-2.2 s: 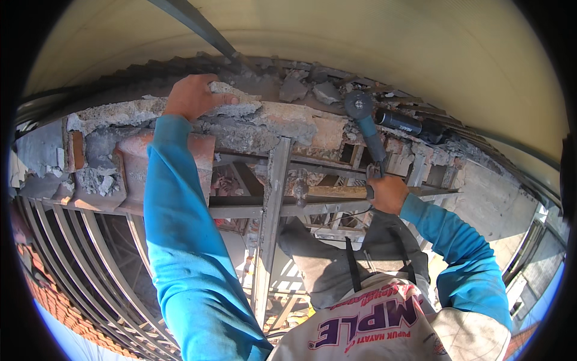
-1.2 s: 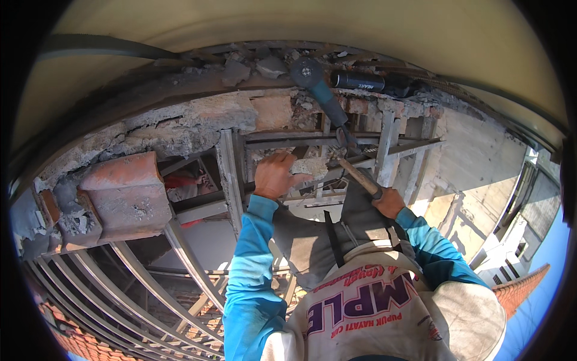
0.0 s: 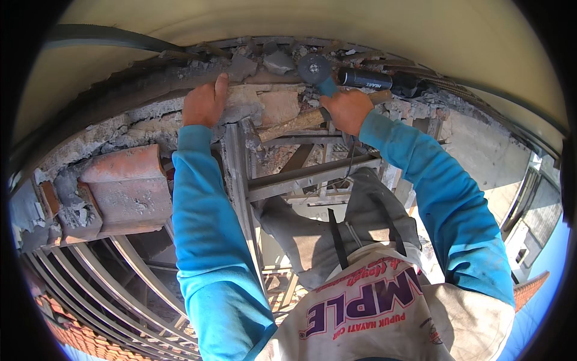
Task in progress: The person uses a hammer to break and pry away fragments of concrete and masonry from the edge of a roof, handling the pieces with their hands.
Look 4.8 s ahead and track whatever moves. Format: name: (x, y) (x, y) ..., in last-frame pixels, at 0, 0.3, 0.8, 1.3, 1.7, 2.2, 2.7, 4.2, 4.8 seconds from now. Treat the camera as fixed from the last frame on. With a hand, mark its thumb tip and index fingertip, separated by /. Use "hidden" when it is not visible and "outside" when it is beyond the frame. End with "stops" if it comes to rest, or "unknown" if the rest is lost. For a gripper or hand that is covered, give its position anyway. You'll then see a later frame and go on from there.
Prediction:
wooden-handled hammer: (302, 123) (312, 201) (299, 172) (337, 149) (353, 180) (369, 151) (295, 93) (227, 50) (318, 137)
grey and tan mortar fragment: (239, 102) (241, 102) (243, 102) (246, 97) (236, 64) (304, 163) hidden hidden hidden
left hand: (225, 79)/(219, 92) (227, 79)/(221, 87) (235, 87)/(225, 76) (231, 118)/(234, 77) (232, 93)/(221, 55) (294, 181)/(291, 152) (245, 152)/(218, 152) (246, 149)/(227, 150) (244, 148)/(225, 151)
right hand: (338, 120)/(330, 112) (335, 175)/(329, 169) (329, 148)/(325, 142) (372, 151)/(367, 136) (377, 192)/(378, 177) (382, 178)/(386, 162) (310, 127)/(317, 113) (254, 90)/(259, 67) (338, 168)/(340, 155)

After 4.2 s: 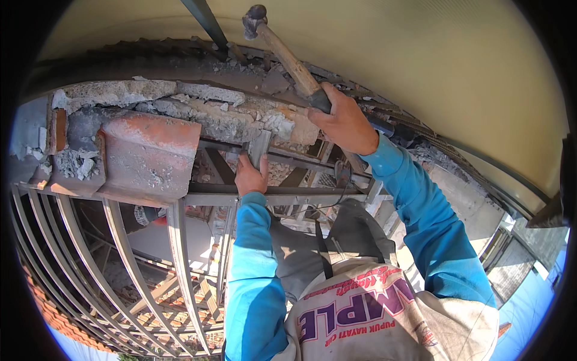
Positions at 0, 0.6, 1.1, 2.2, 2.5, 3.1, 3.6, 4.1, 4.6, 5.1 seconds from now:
wooden-handled hammer: (296, 70) (334, 163) (325, 176) (318, 197) (324, 184) (323, 195) (314, 209) (310, 136) (327, 183) (336, 177)
left hand: (264, 157)/(244, 153) (263, 156)/(243, 154) (261, 157)/(242, 155) (255, 156)/(231, 151) (253, 155)/(232, 151) (255, 156)/(232, 152) (255, 156)/(233, 154) stops
right hand: (309, 111)/(314, 94) (346, 191)/(347, 182) (341, 203)/(342, 192) (316, 196)/(313, 202) (324, 188)/(320, 196) (320, 190)/(317, 197) (310, 219)/(308, 222) (317, 167)/(324, 150) (333, 211)/(340, 195) (339, 206)/(344, 199)

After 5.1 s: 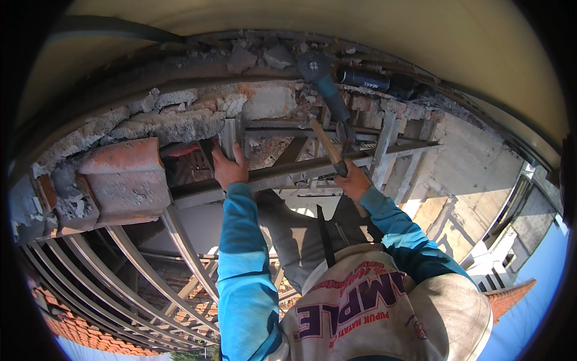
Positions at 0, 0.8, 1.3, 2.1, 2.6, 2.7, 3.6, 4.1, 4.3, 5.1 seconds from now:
wooden-handled hammer: (328, 146) (271, 100) (251, 86) (245, 112) (247, 88) (251, 78) (239, 118) (258, 106) (280, 127) (257, 142)
small pale mortar chunk: hidden hidden hidden (211, 122) (211, 122) (211, 122) (211, 122) (211, 122) (214, 121) (212, 148)
left hand: (236, 144)/(216, 144) (239, 144)/(218, 145) (165, 144)/(168, 131) (189, 120)/(169, 129) (164, 139)/(168, 132) (167, 137)/(167, 130) (165, 138)/(173, 128) (169, 133)/(177, 124) (190, 123)/(191, 132) (187, 147)/(193, 143)
right hand: (336, 178)/(342, 169) (284, 142)/(292, 129) (270, 128)/(275, 113) (265, 141)/(268, 130) (264, 126)/(268, 115) (254, 130)/(261, 120) (251, 140)/(258, 130) (264, 144)/(271, 140) (284, 158)/(290, 154) (280, 168)/(282, 155)

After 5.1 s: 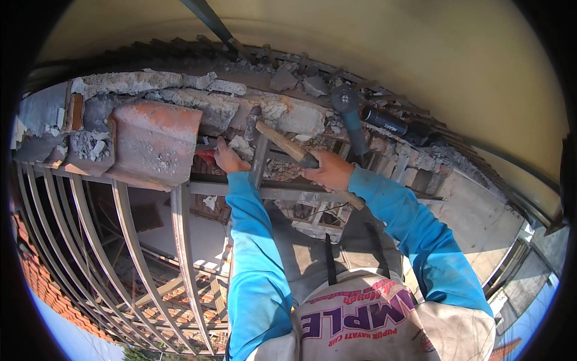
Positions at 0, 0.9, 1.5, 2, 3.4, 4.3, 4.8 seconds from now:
wooden-handled hammer: (288, 146) (299, 98) (268, 133) (320, 141) (362, 169) (370, 174) (358, 171)
angular grey concrete chunk: (217, 111) (217, 111) (217, 120) (248, 134) hidden hidden hidden
left hand: (219, 138)/(223, 138) (198, 120)/(206, 111) (198, 131)/(205, 122) (250, 142)/(244, 137) (187, 99)/(183, 92) (192, 97)/(184, 87) (269, 108)/(258, 97)
right hand: (305, 173)/(307, 164) (287, 136)/(293, 132) (280, 161)/(286, 157) (326, 174)/(332, 159) (363, 198)/(367, 188) (370, 201)/(374, 196) (360, 200)/(365, 193)

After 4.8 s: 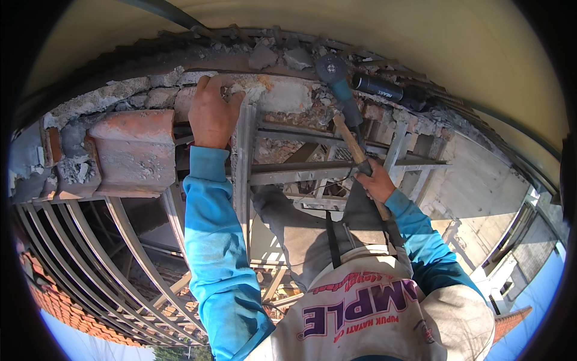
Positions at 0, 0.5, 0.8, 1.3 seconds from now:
wooden-handled hammer: (352, 144) (280, 99) (281, 94) (289, 100)
left hand: (241, 94)/(228, 84) (256, 148)/(236, 147) stops
right hand: (357, 176)/(363, 167) (301, 128)/(307, 110) (304, 127)/(308, 111) (313, 135)/(314, 111)

